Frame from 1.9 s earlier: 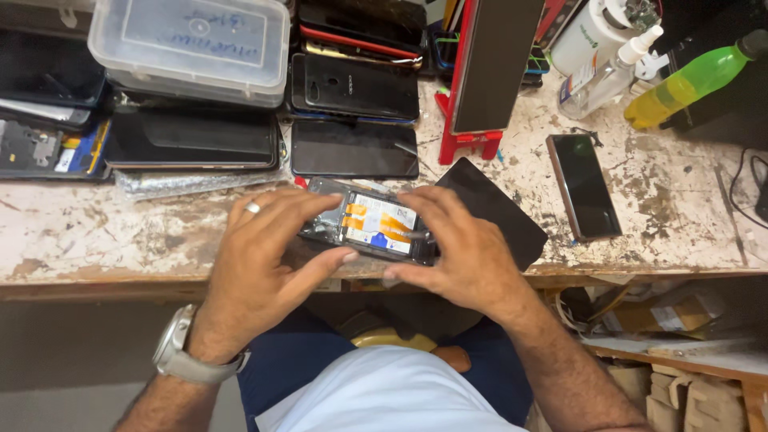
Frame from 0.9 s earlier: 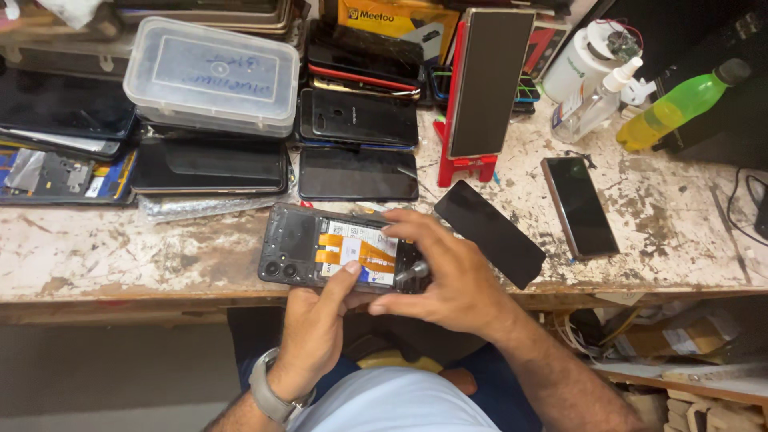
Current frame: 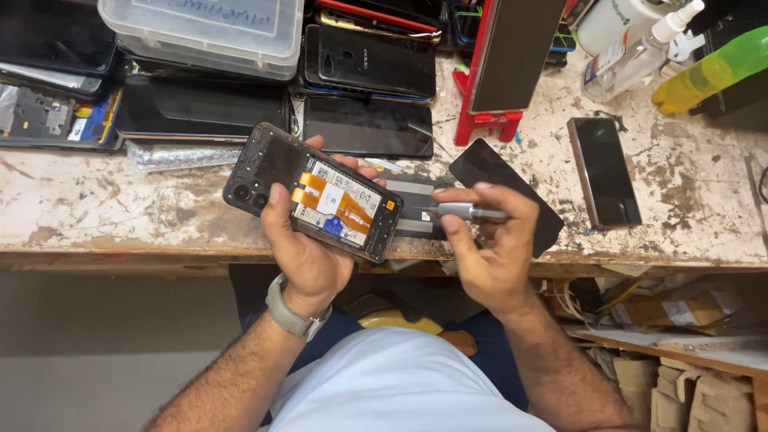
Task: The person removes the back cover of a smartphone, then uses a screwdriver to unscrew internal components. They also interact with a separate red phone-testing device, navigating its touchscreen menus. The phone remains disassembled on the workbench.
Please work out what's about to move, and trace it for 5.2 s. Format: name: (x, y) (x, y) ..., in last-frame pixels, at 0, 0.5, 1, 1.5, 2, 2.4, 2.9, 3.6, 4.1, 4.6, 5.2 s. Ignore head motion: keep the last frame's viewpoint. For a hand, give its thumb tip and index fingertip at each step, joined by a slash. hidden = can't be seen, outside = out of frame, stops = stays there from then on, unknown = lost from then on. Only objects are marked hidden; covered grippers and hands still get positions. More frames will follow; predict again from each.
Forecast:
opened smartphone with exposed battery: (313, 193) (315, 193) (321, 192) (321, 191) (321, 185) (313, 189) (350, 205) (315, 194) stops
small silver screwdriver: (463, 211) (445, 209) (437, 211) (439, 208) (444, 203) (451, 197) (449, 209) (555, 64) (558, 79) (562, 77) (605, 24)
left hand: (274, 184)/(321, 139) (281, 182)/(327, 144) (297, 180)/(333, 143) (301, 177)/(333, 142) (297, 173)/(333, 140) (284, 175)/(323, 137) (330, 173)/(372, 159) (261, 166)/(334, 141) (255, 167)/(328, 140) (250, 166)/(325, 139) (248, 166)/(323, 139)
right hand: (450, 220)/(484, 189) (432, 214)/(456, 200) (432, 213)/(434, 195) (441, 211)/(439, 187) (437, 206)/(439, 184) (462, 213)/(456, 200) (455, 226)/(456, 207) (521, 52)/(521, 47) (514, 70)/(531, 54) (533, 70)/(529, 62) (581, 1)/(569, 6)

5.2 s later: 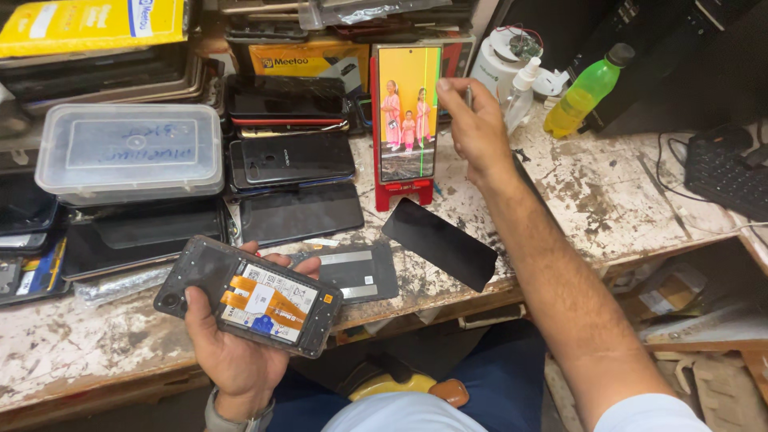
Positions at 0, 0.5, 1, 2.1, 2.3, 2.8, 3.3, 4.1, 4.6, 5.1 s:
small silver screwdriver: (469, 98) (453, 124) (458, 84) (465, 139) (469, 140) (455, 166) (453, 172) (450, 185) (461, 180) (469, 181)
left hand: (183, 290)/(254, 245) (187, 290)/(257, 244) (186, 293)/(256, 247) (187, 294)/(259, 250) (185, 294)/(258, 248) (185, 295)/(258, 249) (183, 295)/(257, 248) (185, 296)/(258, 251) (175, 295)/(247, 248) (169, 299)/(240, 248)
right hand: (444, 87)/(440, 90) (415, 133)/(431, 100) (402, 99)/(469, 32) (435, 141)/(438, 113) (439, 140)/(441, 112) (416, 183)/(445, 119) (433, 162)/(438, 142) (447, 173)/(424, 148) (448, 166)/(435, 141) (453, 165)/(439, 144)

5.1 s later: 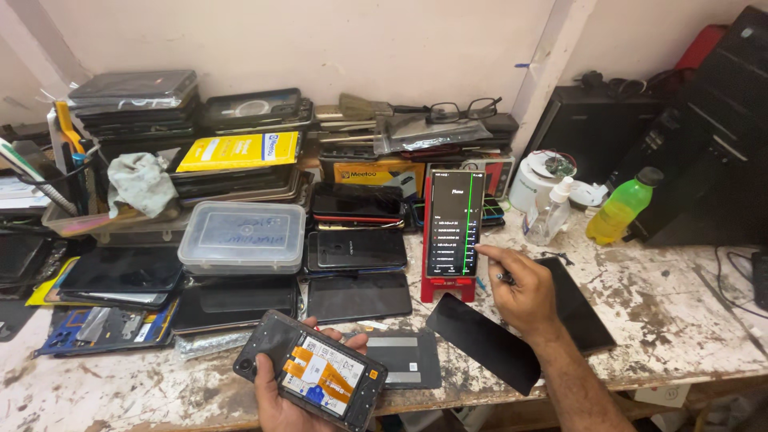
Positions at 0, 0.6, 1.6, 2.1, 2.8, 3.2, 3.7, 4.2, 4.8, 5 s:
small silver screwdriver: (506, 277) (507, 280) (497, 285) (494, 290) stops
right hand: (492, 262)/(480, 244) (496, 262)/(482, 246) (485, 270)/(471, 259) (483, 275)/(470, 263) (481, 282)/(463, 267) (480, 275)/(464, 251) (478, 274)/(465, 254) stops

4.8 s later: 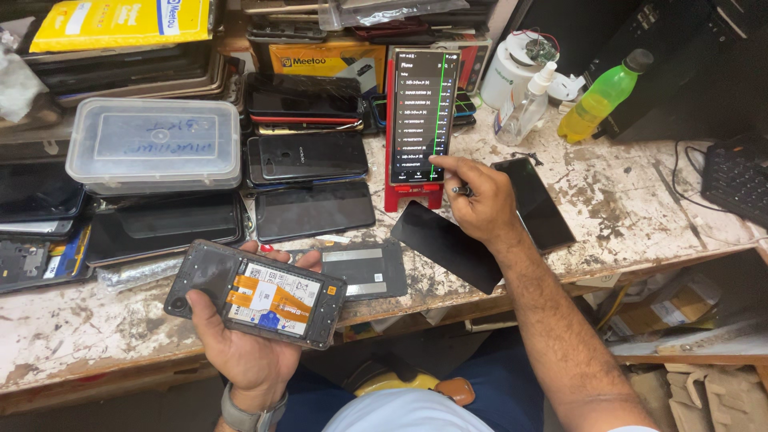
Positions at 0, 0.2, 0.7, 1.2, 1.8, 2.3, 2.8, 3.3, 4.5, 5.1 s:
small silver screwdriver: (462, 191) (462, 190) (460, 189) (466, 192) (465, 196) (456, 202) (418, 240) (374, 283) (428, 237) (380, 309)
right hand: (450, 176)/(434, 157) (450, 176)/(433, 155) (449, 176)/(434, 156) (450, 176)/(436, 158) (454, 182)/(434, 170) (439, 189)/(424, 178) (508, 180)/(470, 181) (346, 287)/(347, 270) (400, 236)/(400, 230) (349, 305)/(343, 286)

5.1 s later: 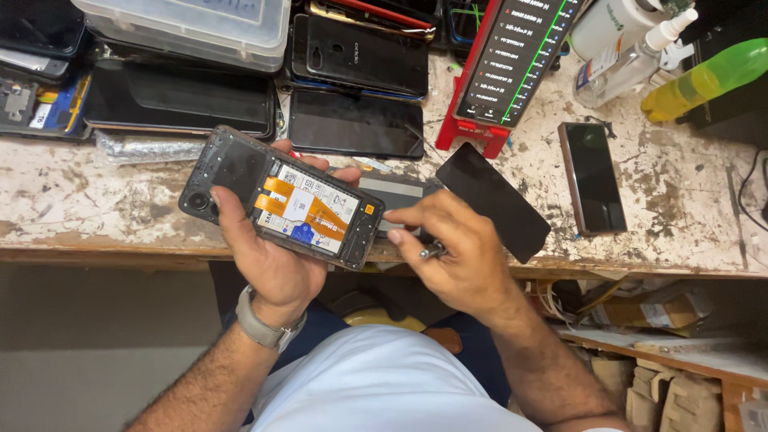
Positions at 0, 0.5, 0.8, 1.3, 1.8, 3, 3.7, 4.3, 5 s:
small silver screwdriver: (430, 250) (367, 268) (381, 254) (508, 183) (494, 153) (546, 104) (570, 44) (585, 103) (555, 121)
right hand: (395, 236)/(394, 215) (376, 243)/(359, 218) (369, 236)/(364, 212) (490, 168)/(479, 155) (494, 156)/(490, 100) (545, 104)/(562, 31) (572, 39)/outside (577, 93)/(586, 35) (553, 122)/(545, 67)

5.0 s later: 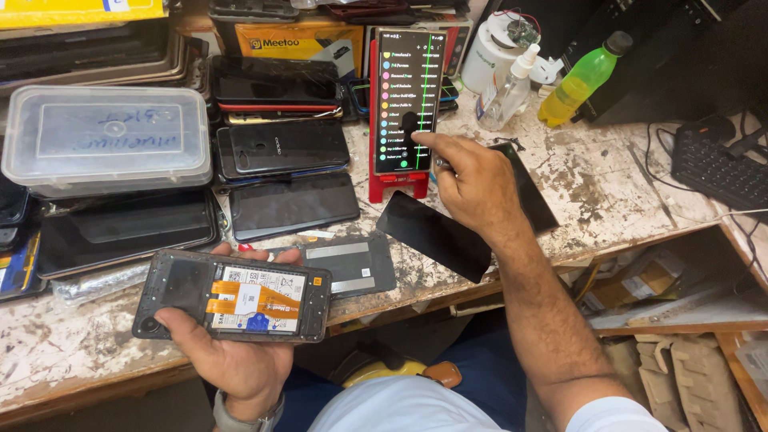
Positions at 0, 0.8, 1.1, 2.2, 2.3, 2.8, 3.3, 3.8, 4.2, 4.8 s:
small silver screwdriver: (443, 167) hidden hidden (450, 156) (451, 145) (434, 116) (442, 131) (442, 137) (461, 161) (414, 204)
right hand: (442, 167)/(419, 130) (443, 192)/(409, 162) (444, 193)/(412, 162) (456, 151)/(435, 95) (458, 142)/(437, 87) (439, 118)/(416, 69) (444, 129)/(418, 94) (449, 136)/(435, 81) (462, 156)/(452, 98) (422, 204)/(393, 162)

